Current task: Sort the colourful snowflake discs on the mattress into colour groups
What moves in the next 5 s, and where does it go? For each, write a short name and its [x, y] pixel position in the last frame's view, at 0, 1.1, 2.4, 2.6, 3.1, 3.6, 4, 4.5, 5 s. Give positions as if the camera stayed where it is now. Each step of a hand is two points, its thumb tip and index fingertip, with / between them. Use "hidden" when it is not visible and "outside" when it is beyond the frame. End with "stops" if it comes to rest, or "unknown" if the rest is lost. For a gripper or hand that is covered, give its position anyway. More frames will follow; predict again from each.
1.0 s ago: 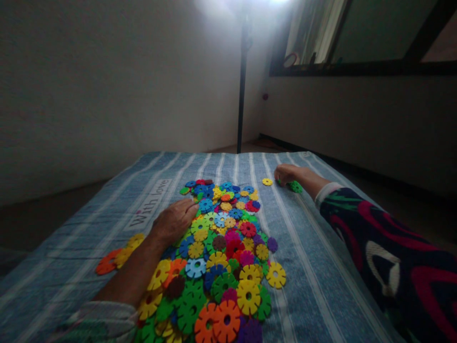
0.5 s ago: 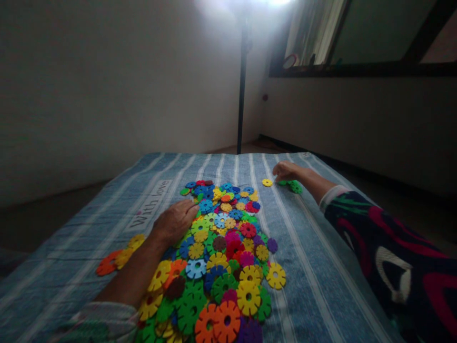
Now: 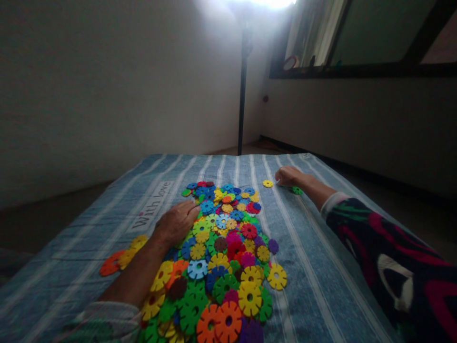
small yellow snowflake disc: [264, 253] [264, 253] [264, 253] [264, 253] [259, 252] [255, 250] [252, 249] [252, 249] [251, 242]
right hand: [280, 184]/[277, 182] [278, 186]/[281, 187] [269, 260]/[262, 263] [269, 250]/[262, 250] [249, 251]/[252, 256] [252, 249]/[253, 252] [255, 252]/[252, 249] [253, 250]/[257, 252] [257, 243]/[255, 244]

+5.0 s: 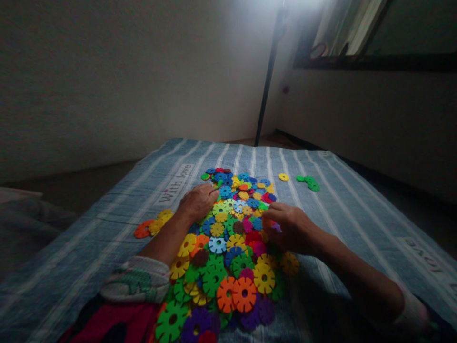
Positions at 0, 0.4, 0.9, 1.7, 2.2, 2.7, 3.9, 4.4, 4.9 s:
small yellow snowflake disc: [268, 225] [248, 211] [247, 212] [265, 192] [295, 174] [292, 176] stops
right hand: [271, 228]/[269, 229] [248, 211]/[250, 214] [248, 213]/[248, 213] [265, 198]/[264, 198] [297, 177]/[291, 174] [294, 179]/[291, 180] [300, 180]/[295, 180] [297, 178]/[293, 180] [290, 180]/[286, 177]

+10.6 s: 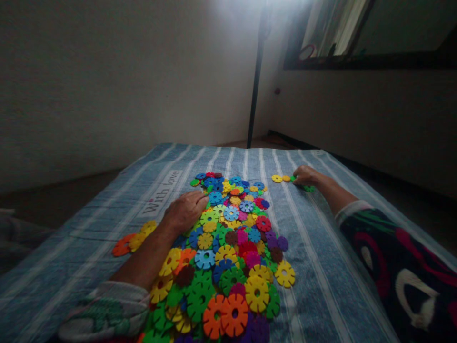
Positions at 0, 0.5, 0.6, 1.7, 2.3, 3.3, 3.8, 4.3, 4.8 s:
right hand: [295, 183]/[295, 184] [295, 181]/[293, 177] [295, 178]/[292, 173] [271, 200]/[269, 204] [271, 200]/[269, 203] [284, 198]/[280, 198] [265, 197]/[261, 194] [262, 189]/[264, 192] [266, 191]/[266, 190]

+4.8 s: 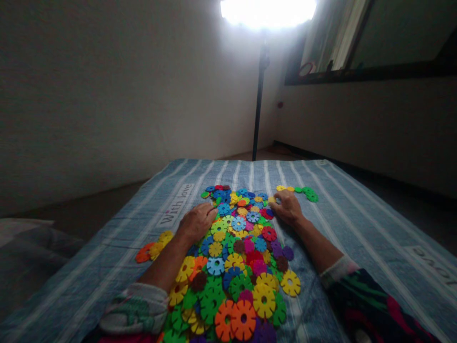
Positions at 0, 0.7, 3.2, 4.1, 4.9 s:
small yellow snowflake disc: [272, 201] [259, 200] hidden hidden [258, 212]
right hand: [272, 202]/[272, 200] [258, 202]/[260, 202] [256, 211]/[258, 216] [257, 209]/[257, 212] [263, 213]/[251, 215]

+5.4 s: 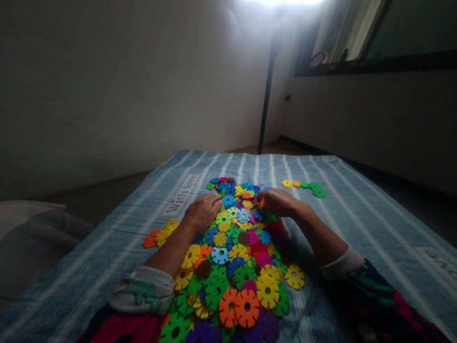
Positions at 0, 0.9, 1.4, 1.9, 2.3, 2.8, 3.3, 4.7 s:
small yellow snowflake disc: [262, 204] [280, 206] [290, 208] stops
right hand: [267, 205]/[258, 205] [281, 202]/[280, 203] [293, 207]/[295, 205] [290, 207]/[286, 202] [301, 208]/[292, 203] [293, 216]/[286, 205] [295, 214]/[292, 211] [292, 210]/[289, 208]

